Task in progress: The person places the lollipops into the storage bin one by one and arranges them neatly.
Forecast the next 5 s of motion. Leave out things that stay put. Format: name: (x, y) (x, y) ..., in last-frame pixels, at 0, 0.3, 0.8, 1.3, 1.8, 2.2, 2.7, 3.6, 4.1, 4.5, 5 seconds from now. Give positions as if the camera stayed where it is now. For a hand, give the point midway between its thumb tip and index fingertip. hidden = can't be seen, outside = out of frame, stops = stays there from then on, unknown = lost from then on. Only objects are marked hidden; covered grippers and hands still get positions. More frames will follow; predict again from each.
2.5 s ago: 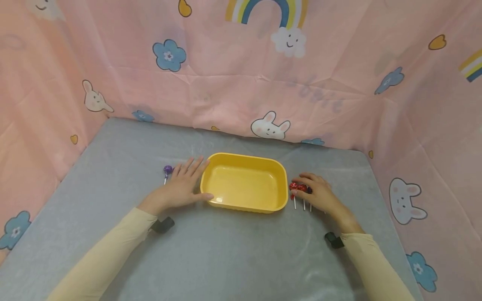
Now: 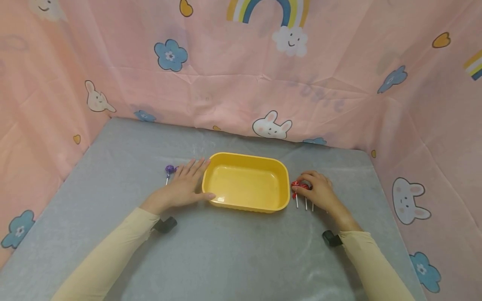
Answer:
red lollipop: (295, 191) (296, 190) (298, 186) (297, 180) (292, 174) (286, 173) (278, 171) (262, 166) (254, 162) (247, 160) (239, 161)
right hand: (301, 185) (301, 184) (302, 179) (302, 172) (298, 168) (291, 167) (283, 165) (269, 161) (260, 156) (253, 155) (246, 156)

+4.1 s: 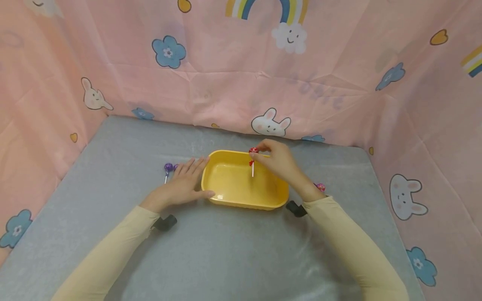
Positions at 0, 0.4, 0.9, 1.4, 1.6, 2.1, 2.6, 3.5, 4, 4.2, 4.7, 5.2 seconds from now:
red lollipop: (253, 160) (246, 157) (239, 158) (231, 162) (229, 162) (224, 163) (221, 165) (217, 170) (216, 171) stops
right hand: (259, 154) (252, 153) (245, 154) (238, 156) (236, 157) (231, 158) (228, 159) (225, 164) (224, 166) stops

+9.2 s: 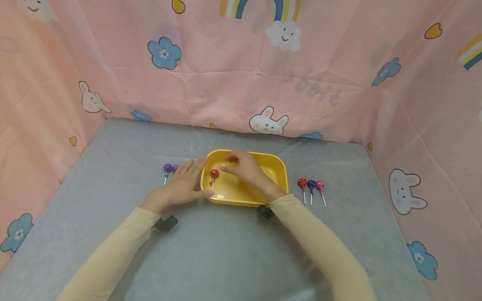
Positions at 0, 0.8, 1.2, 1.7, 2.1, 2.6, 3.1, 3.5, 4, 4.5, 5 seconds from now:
right hand: (230, 163) (249, 162) (269, 158) (288, 156) (297, 156) (305, 159) (308, 163) (310, 169) (309, 174) (307, 177) (307, 178)

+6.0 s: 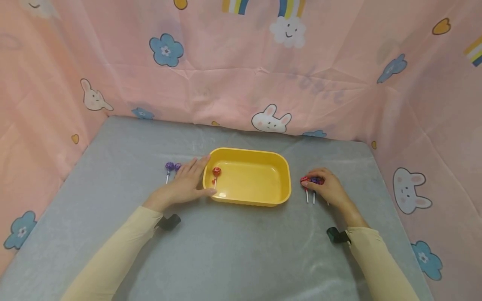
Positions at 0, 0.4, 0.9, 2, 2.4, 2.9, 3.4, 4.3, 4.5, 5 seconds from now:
red lollipop: (306, 187) (306, 187) (306, 187) (306, 186) (306, 185) (305, 184) (305, 180) (299, 174) (297, 172) (289, 170)
right hand: (310, 179) (310, 179) (310, 179) (311, 179) (310, 179) (310, 177) (310, 173) (303, 167) (301, 165) (294, 163)

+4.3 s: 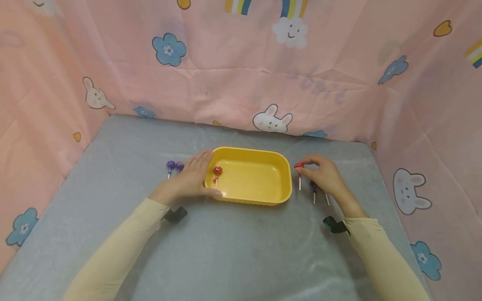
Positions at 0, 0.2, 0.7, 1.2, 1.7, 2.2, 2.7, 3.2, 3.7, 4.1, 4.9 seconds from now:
red lollipop: (300, 174) (297, 172) (290, 169) (285, 167) (278, 165) (271, 163) (262, 163) (255, 164) (247, 164) (241, 165) (233, 167)
right hand: (304, 167) (302, 165) (295, 163) (289, 162) (283, 159) (276, 158) (268, 157) (261, 158) (252, 158) (247, 159) (239, 162)

